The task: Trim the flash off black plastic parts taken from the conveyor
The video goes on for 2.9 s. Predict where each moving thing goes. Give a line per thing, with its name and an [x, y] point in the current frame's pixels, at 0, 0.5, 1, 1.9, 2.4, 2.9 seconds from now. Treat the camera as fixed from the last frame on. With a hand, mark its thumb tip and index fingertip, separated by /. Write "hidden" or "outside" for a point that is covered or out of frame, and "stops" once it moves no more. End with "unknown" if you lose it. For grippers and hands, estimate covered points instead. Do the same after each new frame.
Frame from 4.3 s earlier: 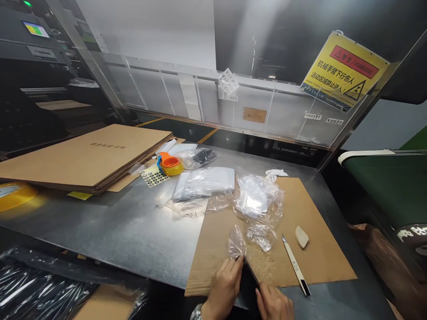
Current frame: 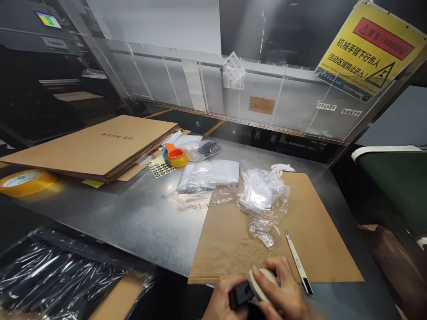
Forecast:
black plastic housing: [243, 294] [240, 282] [237, 292] [244, 308] [237, 297] [228, 286]
beige polishing block: [262, 286] [254, 278] [256, 277] [259, 275] [259, 291] [259, 307]
left hand: [255, 303]/[255, 302] [240, 312]/[248, 251] [226, 254]/[248, 251] [233, 269]/[254, 263] [236, 254]/[244, 250] [226, 258]/[236, 259]
right hand: [257, 316]/[248, 276] [260, 296]/[254, 264] unknown

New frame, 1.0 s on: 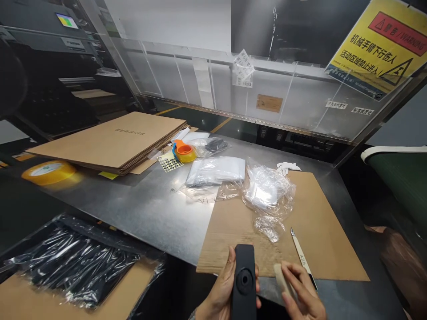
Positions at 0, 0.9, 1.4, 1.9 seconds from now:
black plastic housing: [244, 282] [252, 297] [244, 287] [236, 276]
beige polishing block: [264, 268] [266, 267] [266, 282] [265, 297]
left hand: [234, 246]/[255, 245] [241, 260]/[260, 256] [243, 247]/[250, 244] [234, 250]/[243, 252]

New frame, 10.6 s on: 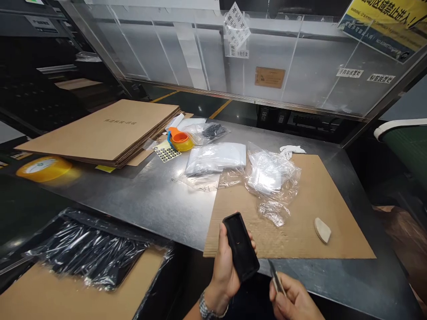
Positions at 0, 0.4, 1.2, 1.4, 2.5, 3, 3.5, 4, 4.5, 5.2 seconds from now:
black plastic housing: [241, 246] [248, 254] [259, 266] [261, 267] [267, 282] [269, 284] [261, 273] [260, 270] [258, 259] [259, 230]
utility knife: hidden [268, 280] [267, 282] [267, 285] [296, 257] [290, 253] [289, 277] [283, 274] [305, 234] [307, 238]
left hand: [227, 224]/[249, 229] [235, 226]/[258, 244] [251, 234]/[270, 260] [254, 237]/[271, 261] [258, 245]/[279, 271] [260, 250]/[273, 255] [252, 239]/[273, 262] [250, 236]/[271, 256] [248, 230]/[270, 250] [253, 222]/[250, 210]

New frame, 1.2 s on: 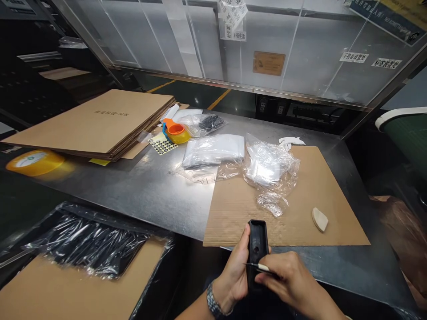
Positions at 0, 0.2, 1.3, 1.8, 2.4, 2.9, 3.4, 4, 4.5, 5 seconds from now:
black plastic housing: [258, 253] [259, 255] [265, 269] [268, 271] [259, 260] [259, 257] [257, 247] [257, 220] [253, 213] [253, 216]
utility knife: [266, 268] [265, 271] [295, 244] [289, 241] [287, 263] [281, 261] [303, 223] [306, 229] stops
left hand: [250, 224]/[269, 248] [253, 227]/[269, 249] [257, 234]/[277, 259] [259, 238]/[271, 243] [251, 228]/[271, 250] [249, 225]/[270, 244] [247, 220]/[269, 239] [252, 212]/[248, 201] [245, 213]/[245, 200] [278, 194]/[277, 182]
right hand: [257, 275]/[268, 288] [253, 283]/[266, 284] [274, 247]/[272, 237] [271, 242]/[274, 256] [273, 285]/[265, 245] [267, 279]/[262, 243] [300, 227]/[300, 215] [284, 188]/[280, 190] [271, 179]/[272, 175] [273, 176]/[274, 173]

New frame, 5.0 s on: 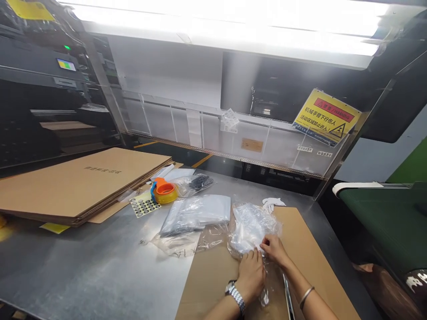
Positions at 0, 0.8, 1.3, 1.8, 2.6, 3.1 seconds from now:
black plastic housing: [235, 308] [234, 318] [234, 318] outside outside outside
small clear plastic bag: [259, 246] [263, 263] [238, 272] [203, 288] [218, 294] outside
left hand: [263, 269]/[261, 252] [259, 257]/[260, 269] [231, 283]/[238, 275] [194, 308]/[197, 297] outside outside
right hand: [258, 243]/[258, 239] [263, 258]/[267, 265] [247, 288]/[240, 292] outside outside outside

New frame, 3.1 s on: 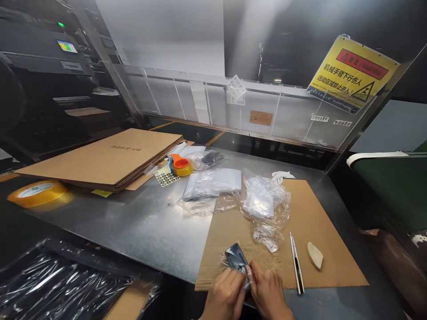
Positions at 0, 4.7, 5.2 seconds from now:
beige polishing block: [315, 255] [274, 304] [265, 290]
right hand: [250, 269]/[247, 275] outside/[257, 294] [269, 302]/[264, 271]

